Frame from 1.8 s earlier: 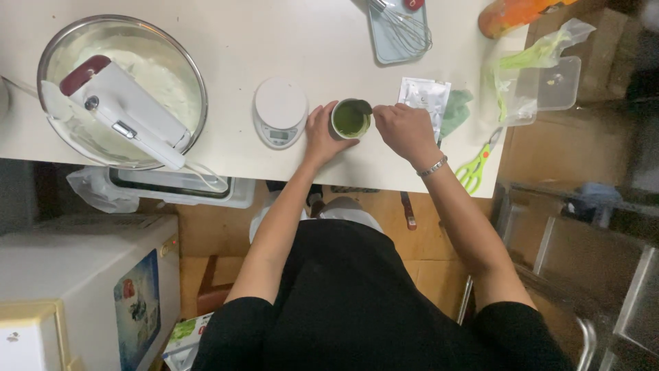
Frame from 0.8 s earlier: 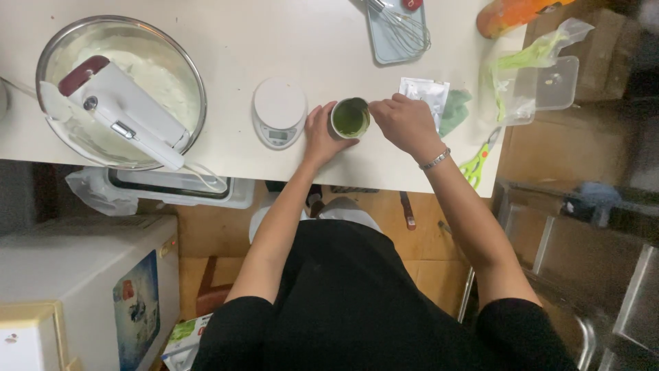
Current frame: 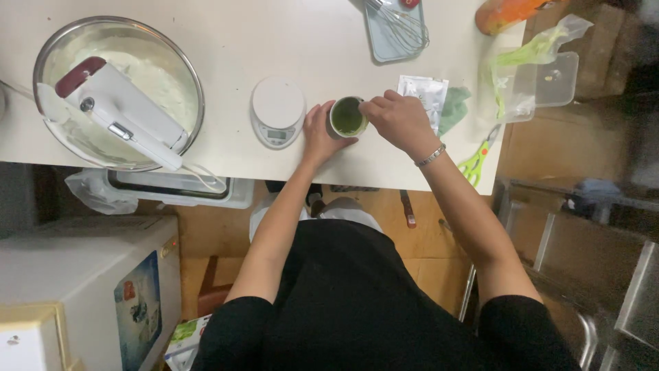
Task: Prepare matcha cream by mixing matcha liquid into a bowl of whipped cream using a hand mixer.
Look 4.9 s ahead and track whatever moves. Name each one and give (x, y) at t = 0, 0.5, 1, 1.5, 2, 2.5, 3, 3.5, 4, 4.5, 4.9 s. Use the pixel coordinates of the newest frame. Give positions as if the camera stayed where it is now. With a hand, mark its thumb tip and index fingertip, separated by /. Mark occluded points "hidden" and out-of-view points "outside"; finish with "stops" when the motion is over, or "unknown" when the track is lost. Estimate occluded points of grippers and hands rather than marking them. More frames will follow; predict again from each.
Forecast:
small metal spoon: (364, 104) (369, 109) (369, 107) (364, 103) (359, 103) (375, 115) (371, 116) (358, 109) (360, 108) (371, 110) (368, 115)
right hand: (372, 112)/(366, 112) (374, 111)/(380, 116) (374, 108)/(378, 113) (371, 109)/(376, 114) (375, 114)/(364, 112) (379, 112)/(380, 113) (374, 116)/(374, 117) (373, 119)/(364, 118) (371, 117)/(365, 116) (374, 112)/(378, 116) (372, 118)/(374, 121)

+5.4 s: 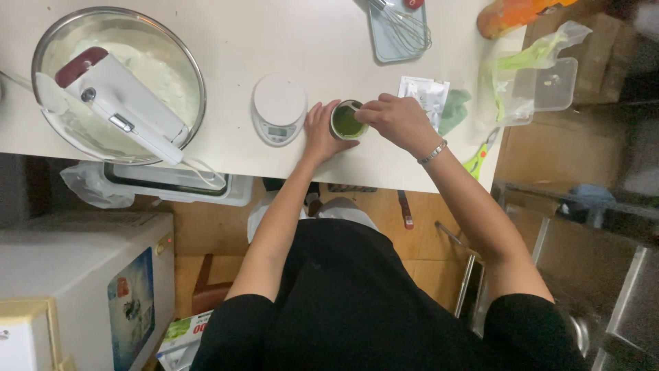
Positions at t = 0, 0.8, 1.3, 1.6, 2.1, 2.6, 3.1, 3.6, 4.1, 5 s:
small metal spoon: (356, 109) (363, 107) (358, 107) (369, 108) (371, 119) (367, 116) (357, 111) (373, 116) (360, 123) (363, 114)
right hand: (369, 121)/(361, 119) (376, 116)/(367, 114) (371, 117)/(364, 116) (375, 111)/(376, 113) (373, 119)/(372, 118) (375, 119)/(373, 118) (372, 123)/(361, 119) (376, 114)/(380, 118) (368, 131)/(361, 129) (372, 119)/(368, 118)

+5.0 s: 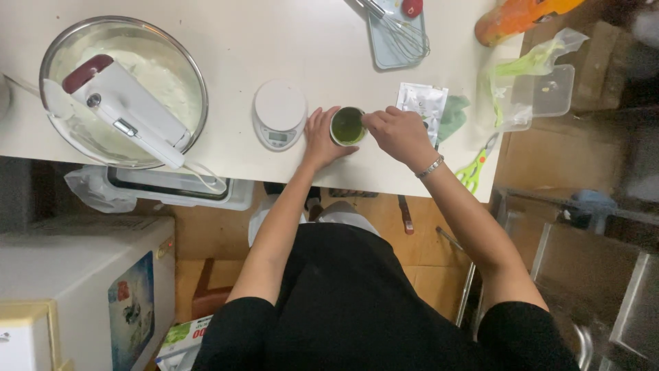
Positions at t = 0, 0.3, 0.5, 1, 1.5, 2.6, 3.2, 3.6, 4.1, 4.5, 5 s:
small metal spoon: (364, 120) (375, 125) (370, 131) (365, 121) (357, 118) (369, 124) (370, 118) (373, 126) (377, 141) (386, 134) (394, 131)
right hand: (372, 125)/(368, 123) (378, 125)/(380, 126) (375, 132)/(374, 132) (377, 131)/(368, 129) (370, 130)/(362, 127) (373, 130)/(374, 129) (374, 123)/(375, 123) (382, 137)/(377, 133) (394, 139)/(385, 140) (409, 137)/(399, 134) (416, 133)/(405, 131)

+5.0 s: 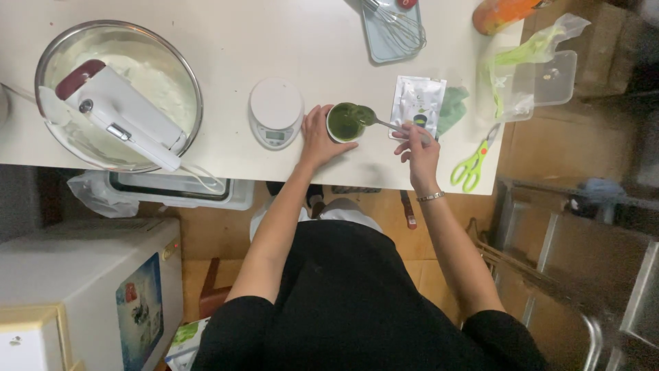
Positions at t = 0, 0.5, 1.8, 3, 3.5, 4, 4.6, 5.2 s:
small metal spoon: (391, 126) (379, 135) (338, 150) stops
left hand: (356, 147)/(331, 107) (346, 149)/(323, 110) (338, 158)/(345, 164) (213, 191)/(221, 197) outside outside outside outside
right hand: (413, 127)/(403, 125) (395, 141)/(389, 139) (453, 134)/(454, 131) (360, 140)/(361, 137) (308, 122)/(309, 118) (242, 103)/(241, 98) (240, 111)/(239, 106) (237, 117)/(236, 111)

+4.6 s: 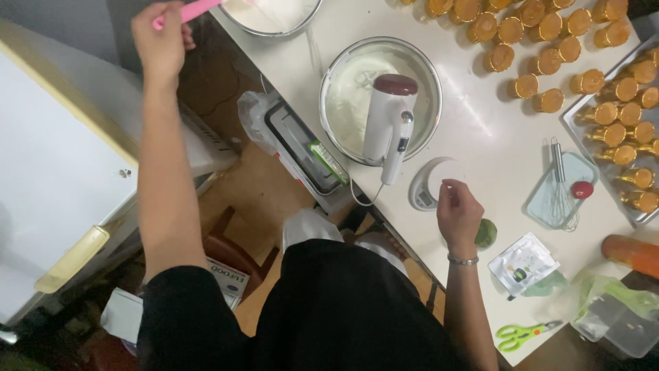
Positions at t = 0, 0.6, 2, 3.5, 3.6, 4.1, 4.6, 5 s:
pink silicone spatula: (200, 7) (147, 32) (185, 72) (488, 176) (463, 154) (464, 150) (483, 166) (592, 279)
left hand: (176, 6)/(187, 10) (99, 45)/(111, 41) (158, 137)/(167, 118) (350, 196)/(345, 200) (316, 160)/(311, 158) (313, 129)/(317, 130) (310, 130)/(315, 129) (363, 208)/(368, 208)
right hand: (445, 186)/(446, 182) (439, 188)/(442, 184) (445, 196)/(448, 191) (520, 191)/(509, 193) (493, 167)/(483, 170) (490, 158)/(482, 160) (510, 176)/(502, 180) (609, 286)/(607, 285)

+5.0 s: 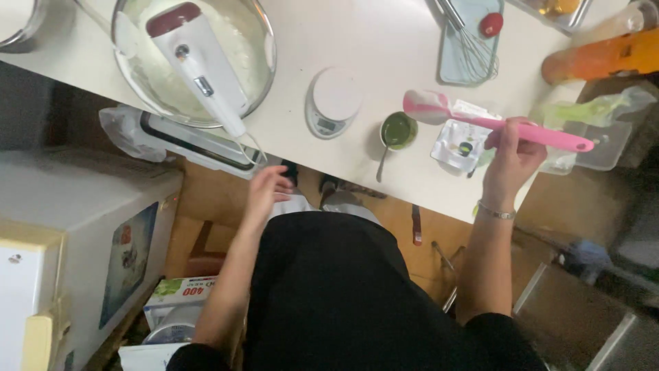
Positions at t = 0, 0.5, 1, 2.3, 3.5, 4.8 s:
pink silicone spatula: (494, 125) (474, 164) (446, 171) (459, 159) (461, 169) (475, 167)
left hand: (275, 171)/(284, 169) (370, 165)/(372, 169) (371, 171)/(371, 170) (367, 170)/(373, 173) (367, 170)/(368, 167) (370, 163)/(369, 173)
right hand: (509, 123)/(509, 123) (473, 166)/(479, 161) (445, 174)/(448, 170) (483, 162)/(478, 162) (473, 169)/(472, 168) (471, 176)/(476, 175)

